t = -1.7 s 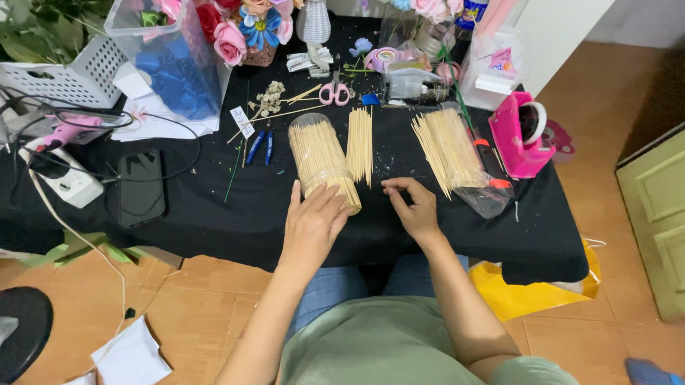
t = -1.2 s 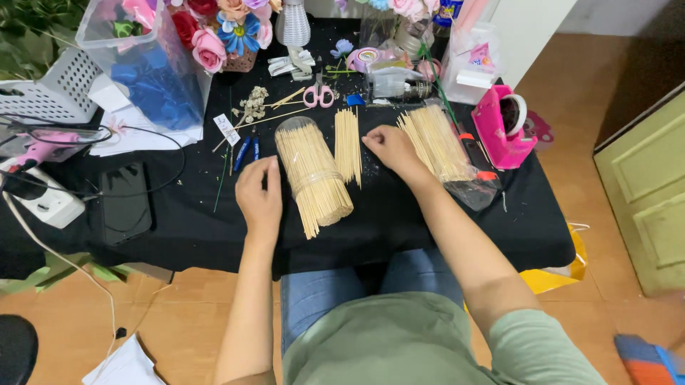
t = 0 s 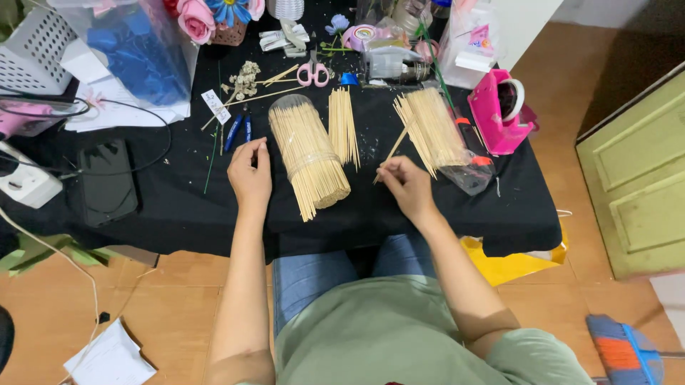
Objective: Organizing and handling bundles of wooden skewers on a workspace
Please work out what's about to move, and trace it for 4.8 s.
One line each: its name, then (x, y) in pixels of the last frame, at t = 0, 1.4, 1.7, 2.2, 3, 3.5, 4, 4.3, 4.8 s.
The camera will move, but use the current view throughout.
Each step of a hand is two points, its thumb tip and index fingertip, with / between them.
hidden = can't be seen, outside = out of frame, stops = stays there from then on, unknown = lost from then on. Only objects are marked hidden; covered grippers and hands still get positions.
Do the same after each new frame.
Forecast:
handful of wooden skewers: (419, 137) (419, 137) (419, 137) (411, 135) (402, 133) (367, 128) stops
small bunch of wooden skewers: hidden hidden hidden hidden hidden hidden (378, 108) (417, 118) (384, 219)
left hand: (261, 145)/(266, 140) (338, 192)/(336, 184) (345, 199)/(338, 182) (279, 161)/(283, 161) (271, 146)/(276, 145) (271, 148)/(277, 148) (269, 150)/(275, 150) (269, 149)/(275, 150) (296, 191)/(297, 178)
right hand: (380, 171)/(381, 167) (383, 173)/(379, 167) (384, 171)/(381, 168) (404, 136)/(403, 129) (396, 125)/(403, 118) (361, 118)/(369, 107) (373, 105)/(375, 102) (407, 124)/(414, 125) (359, 191)/(350, 196)

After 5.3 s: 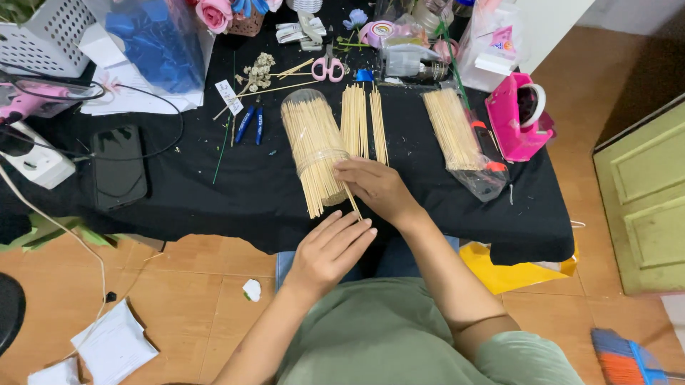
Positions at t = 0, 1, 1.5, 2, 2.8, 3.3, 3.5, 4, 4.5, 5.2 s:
small bunch of wooden skewers: hidden hidden hidden hidden (385, 125) (409, 106) (437, 96) (410, 138) (349, 194) hidden
left hand: (367, 236)/(376, 232) (344, 197)/(336, 169) (355, 192)/(336, 138) (289, 144)/(277, 125) (284, 145)/(275, 129) (284, 146)/(279, 131) (281, 146)/(275, 131) (274, 148)/(271, 134) (392, 253)/(393, 242) (346, 191)/(344, 182)
right hand: (342, 177)/(334, 175) (394, 177)/(389, 173) (395, 176)/(390, 171) (381, 127)/(388, 131) (377, 114)/(387, 120) (407, 106)/(407, 107) (431, 97)/(436, 90) (394, 173)/(396, 161) (337, 171)/(330, 174) (391, 168)/(386, 163)

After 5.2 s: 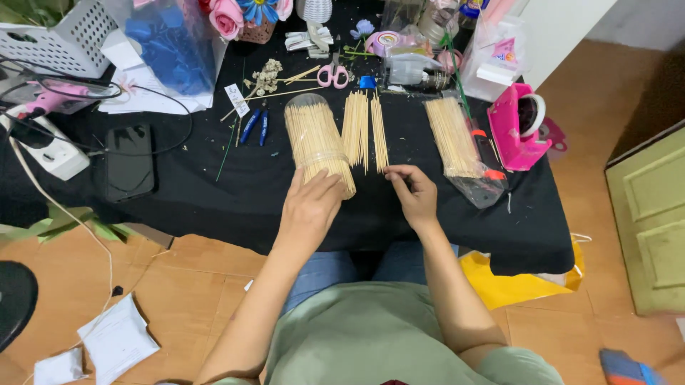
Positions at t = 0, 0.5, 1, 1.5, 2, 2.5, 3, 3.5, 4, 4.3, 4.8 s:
small bunch of wooden skewers: hidden hidden (386, 129) (411, 107) (427, 152) (356, 203) hidden hidden hidden hidden hidden
small bunch of wooden skewers: hidden hidden hidden hidden hidden hidden hidden hidden hidden (381, 118) (402, 107)
left hand: (346, 192)/(345, 185) (354, 206)/(347, 187) (334, 218)/(333, 204) (328, 219)/(328, 209) (350, 221)/(355, 212) (385, 261)/(394, 251) (346, 212)/(349, 200) (337, 194)/(336, 180) (281, 143)/(282, 135) stops
right hand: (392, 173)/(388, 167) (398, 153)/(398, 146) (380, 120)/(388, 126) (406, 120)/(410, 110) (406, 176)/(411, 168) (346, 181)/(341, 181) (366, 174)/(363, 170) (374, 175)/(371, 170) (371, 125)/(382, 133) (379, 118)/(387, 126) (394, 122)/(400, 107)

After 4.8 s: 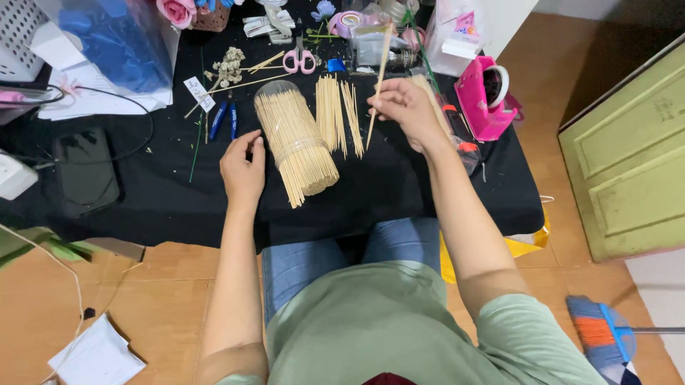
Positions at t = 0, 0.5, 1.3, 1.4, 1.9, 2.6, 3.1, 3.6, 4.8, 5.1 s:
small bunch of wooden skewers: (379, 88) (386, 140) (323, 178) (321, 170) hidden hidden hidden hidden hidden hidden
left hand: (258, 140)/(260, 132) (258, 140)/(260, 132) (351, 221)/(360, 216) (340, 206)/(347, 200) (326, 184)/(321, 178) (347, 196)/(344, 183) (322, 181)/(325, 167) (284, 183)/(287, 169) (313, 200)/(285, 175) (313, 202)/(280, 176)
right hand: (373, 104)/(376, 88) (373, 163)/(374, 161) (319, 167)/(312, 164) (329, 168)/(322, 159) (377, 149)/(373, 145) (377, 149)/(372, 146) (374, 149)/(371, 147) stops

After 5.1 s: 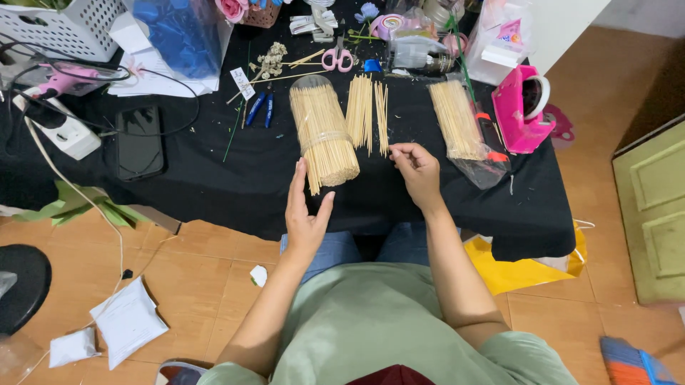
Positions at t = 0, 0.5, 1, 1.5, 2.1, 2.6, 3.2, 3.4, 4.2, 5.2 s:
small bunch of wooden skewers: hidden hidden hidden hidden (418, 106) (429, 147) (426, 147) (432, 140) (387, 193) (342, 169)
left hand: (331, 192)/(302, 163) (316, 187)/(300, 163) (282, 153)/(272, 133) (284, 126)/(283, 116) (283, 129)/(280, 118) (284, 132)/(282, 120) (283, 133)/(283, 120) (283, 133)/(283, 121) (307, 167)/(308, 150) (365, 207)/(380, 202)
right hand: (394, 151)/(391, 146) (394, 151)/(391, 146) (387, 139)/(393, 126) (385, 107)/(391, 114) (415, 105)/(422, 85) (419, 144)/(420, 137) (416, 143)/(424, 126) (413, 144)/(422, 131) (352, 173)/(352, 176) (337, 171)/(331, 160)

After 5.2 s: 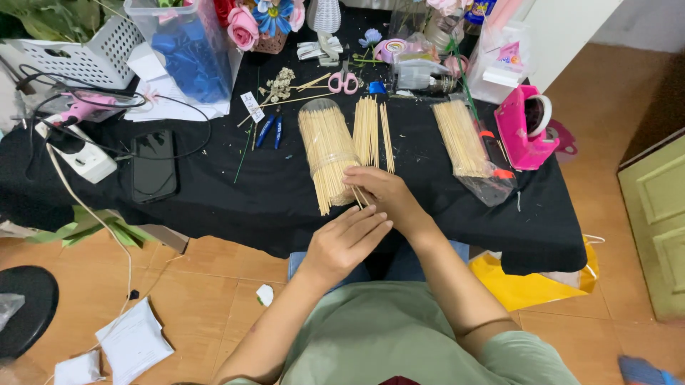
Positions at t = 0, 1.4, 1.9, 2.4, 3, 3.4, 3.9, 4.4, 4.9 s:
small bunch of wooden skewers: hidden hidden (388, 134) (424, 128) (349, 190) (348, 172) hidden hidden hidden
left hand: (380, 227)/(394, 222) (349, 213)/(351, 198) (348, 222)/(351, 209) (344, 225)/(348, 216) (377, 244)/(378, 226) (355, 210)/(364, 199) (355, 195)/(355, 182) (357, 221)/(361, 209) (351, 229)/(355, 218)
right hand: (349, 191)/(343, 180) (384, 128)/(393, 135) (384, 126)/(398, 124) (420, 135)/(425, 118) (349, 185)/(342, 183) (360, 177)/(353, 174) (399, 171)/(396, 165) (382, 127)/(393, 131) (388, 121)/(393, 122)

